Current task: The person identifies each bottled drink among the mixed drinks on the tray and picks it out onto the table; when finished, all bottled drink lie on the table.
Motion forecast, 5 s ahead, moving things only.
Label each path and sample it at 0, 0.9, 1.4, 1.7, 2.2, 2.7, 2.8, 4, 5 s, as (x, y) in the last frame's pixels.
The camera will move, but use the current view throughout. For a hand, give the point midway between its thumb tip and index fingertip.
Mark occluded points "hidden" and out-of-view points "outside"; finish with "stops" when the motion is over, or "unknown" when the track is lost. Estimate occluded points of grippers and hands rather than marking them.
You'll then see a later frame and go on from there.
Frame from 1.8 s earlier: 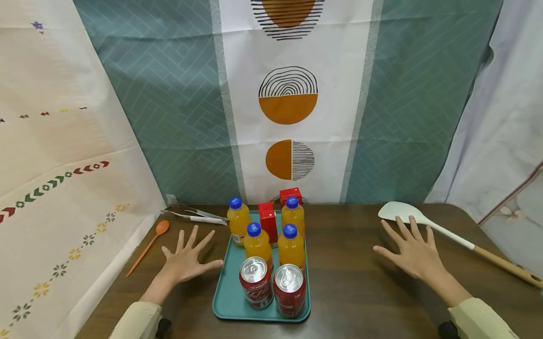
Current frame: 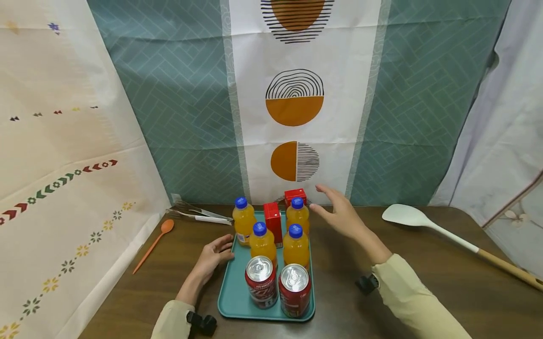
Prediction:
orange soda bottle with blue cap: (298, 218) (297, 219) (297, 218) (297, 219) (297, 217) (300, 210) (302, 208) (364, 208) (393, 216)
right hand: (311, 196) (292, 203) (292, 204) (292, 204) (292, 201) (298, 186) (300, 184) (366, 182) (397, 192)

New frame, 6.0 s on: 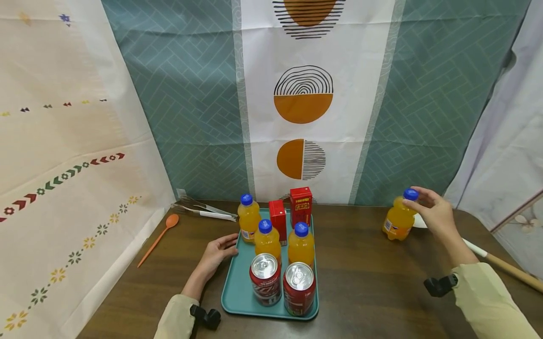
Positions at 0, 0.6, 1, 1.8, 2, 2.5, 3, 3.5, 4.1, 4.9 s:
right hand: (407, 193) (406, 176) (389, 163) (306, 151) (287, 151) (253, 169) (237, 188) (241, 199) (241, 202) (242, 192)

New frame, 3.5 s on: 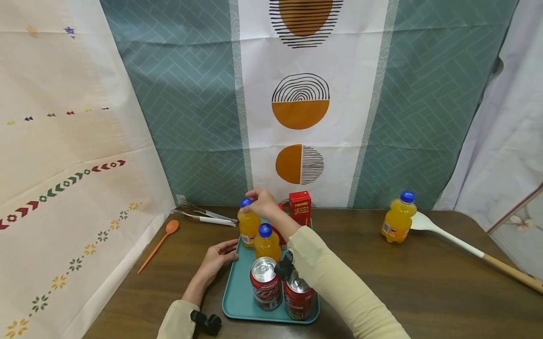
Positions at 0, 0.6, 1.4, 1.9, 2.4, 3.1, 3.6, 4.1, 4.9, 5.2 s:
orange soda bottle with blue cap: (249, 223) (249, 223) (249, 217) (246, 197) (261, 176) (314, 173) (334, 188) (348, 200) (365, 212) (368, 214)
right hand: (240, 203) (240, 206) (241, 196) (242, 173) (256, 148) (312, 144) (333, 163) (350, 175) (366, 187) (369, 190)

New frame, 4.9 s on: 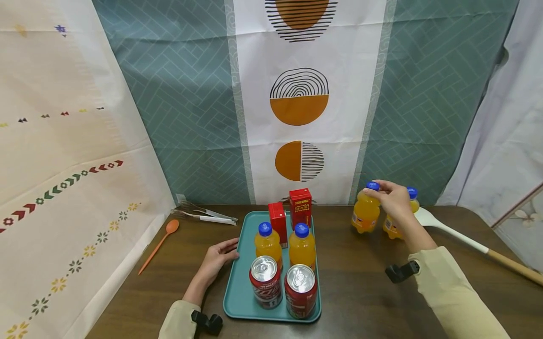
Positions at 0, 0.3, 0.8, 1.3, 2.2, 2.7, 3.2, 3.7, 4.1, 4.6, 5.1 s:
right hand: (367, 183) (370, 187) (370, 191) (372, 191) (358, 191) (328, 213) (310, 226) (299, 233) (296, 234) stops

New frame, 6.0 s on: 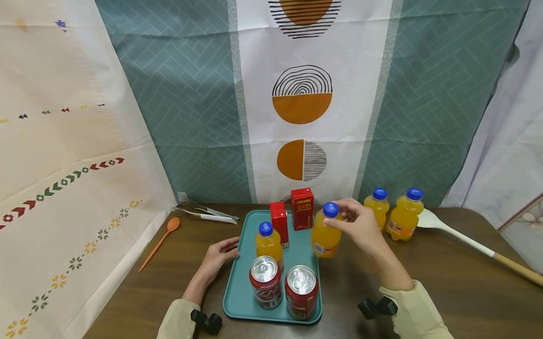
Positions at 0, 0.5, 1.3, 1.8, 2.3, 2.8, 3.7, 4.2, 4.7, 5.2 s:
orange soda bottle with blue cap: (327, 232) (348, 221) (392, 233) (410, 238) (418, 242) stops
right hand: (325, 213) (351, 200) (398, 209) (415, 217) (424, 222) (428, 221) (432, 210) (394, 208) (331, 225) (294, 226)

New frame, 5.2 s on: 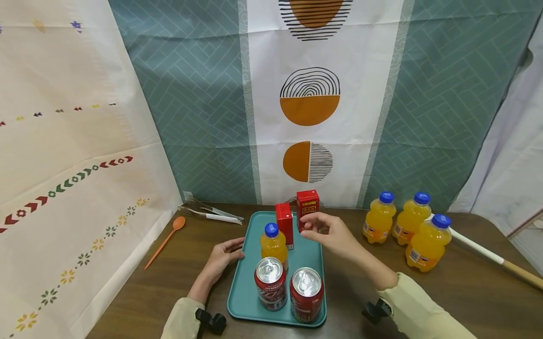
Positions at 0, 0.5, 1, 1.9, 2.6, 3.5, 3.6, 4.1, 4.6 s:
orange soda bottle with blue cap: (274, 247) (274, 247) (273, 248) (275, 248) (285, 243) (331, 227) (337, 228) (369, 240) (383, 244)
right hand: (300, 227) (275, 230) (264, 235) (267, 235) (280, 225) (330, 205) (337, 206) (370, 217) (389, 224)

